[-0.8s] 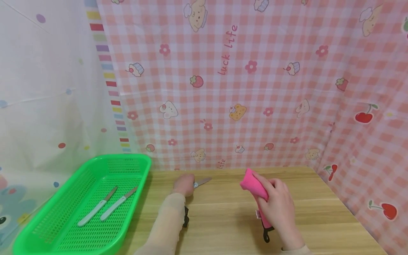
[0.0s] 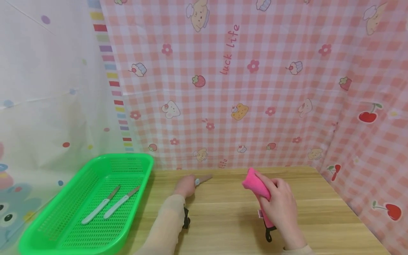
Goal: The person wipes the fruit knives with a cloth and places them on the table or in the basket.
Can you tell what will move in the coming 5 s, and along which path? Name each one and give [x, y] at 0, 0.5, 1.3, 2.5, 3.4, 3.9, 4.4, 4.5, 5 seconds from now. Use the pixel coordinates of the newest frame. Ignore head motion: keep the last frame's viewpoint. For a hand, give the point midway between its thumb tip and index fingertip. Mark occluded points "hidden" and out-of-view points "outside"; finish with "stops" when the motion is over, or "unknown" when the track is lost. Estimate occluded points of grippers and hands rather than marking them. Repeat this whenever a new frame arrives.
fruit knife with pale blue handle: [198, 182] [200, 178] [204, 172] [213, 178] [213, 189] [214, 190] [213, 189] [213, 189] [208, 187]
pink cloth: [258, 186] [257, 186] [256, 186] [237, 190] [228, 195] [231, 193] [237, 184] [239, 182] [250, 178]
left hand: [196, 182] [198, 179] [202, 173] [211, 178] [214, 188] [214, 189] [212, 189] [212, 188] [208, 186]
right hand: [254, 182] [254, 182] [254, 182] [236, 187] [227, 191] [230, 188] [236, 180] [238, 178] [247, 173]

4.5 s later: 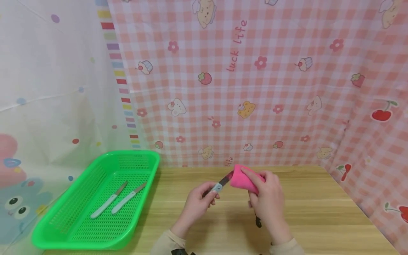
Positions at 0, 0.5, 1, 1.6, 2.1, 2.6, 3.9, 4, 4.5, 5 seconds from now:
fruit knife with pale blue handle: [218, 188] [214, 185] [212, 183] [211, 186] [212, 187] [215, 187] [208, 182] [208, 182] [211, 184] [211, 187]
pink cloth: [245, 181] [256, 177] [233, 187] [226, 192] [227, 192] [238, 185] [248, 181] [245, 181] [227, 191] [225, 192]
left hand: [217, 187] [214, 184] [212, 183] [213, 183] [214, 184] [216, 185] [208, 182] [208, 182] [211, 183] [214, 185]
right hand: [244, 176] [254, 172] [233, 183] [226, 187] [226, 186] [237, 181] [247, 176] [244, 178] [226, 186] [224, 187]

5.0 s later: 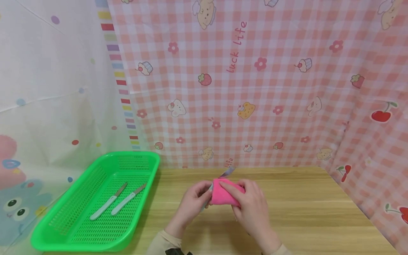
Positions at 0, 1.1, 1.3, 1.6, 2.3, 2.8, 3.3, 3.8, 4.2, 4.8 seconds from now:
fruit knife with pale blue handle: [211, 188] [215, 189] [213, 186] [207, 179] [208, 178] [213, 182] [214, 183] [213, 182] [212, 181] [211, 180]
pink cloth: [225, 193] [250, 181] [251, 180] [249, 181] [235, 187] [227, 191] [229, 191] [238, 186] [244, 183] [253, 179]
left hand: [214, 186] [214, 187] [212, 185] [206, 180] [202, 177] [208, 180] [209, 180] [209, 179] stops
right hand: [225, 188] [249, 177] [250, 177] [248, 178] [235, 184] [227, 187] [228, 187] [238, 182] [243, 180] [251, 177]

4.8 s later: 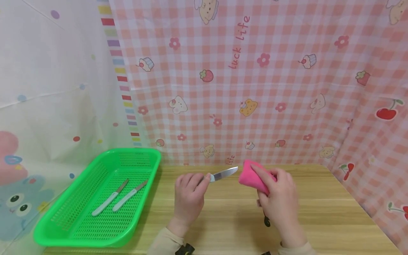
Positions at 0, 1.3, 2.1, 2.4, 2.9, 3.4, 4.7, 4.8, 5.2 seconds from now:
pink cloth: [254, 177] [230, 189] [246, 181] [255, 177] [251, 180] [232, 189] [231, 189] [232, 188] [239, 185]
right hand: [253, 175] [231, 185] [247, 179] [255, 175] [251, 177] [232, 184] [232, 184] [233, 184] [238, 181]

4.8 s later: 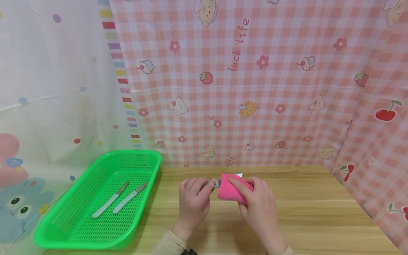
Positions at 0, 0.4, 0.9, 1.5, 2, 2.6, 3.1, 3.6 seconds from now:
fruit knife with pale blue handle: [216, 183] [215, 183] [215, 183] [209, 178] [203, 173] [188, 159] [164, 150] [142, 150]
pink cloth: [233, 189] [239, 186] [246, 182] [255, 179] stops
left hand: [213, 181] [212, 180] [212, 181] [207, 177] [200, 173] [186, 159] [165, 151] [143, 152]
right hand: [233, 185] [238, 182] [247, 180] [255, 177] stops

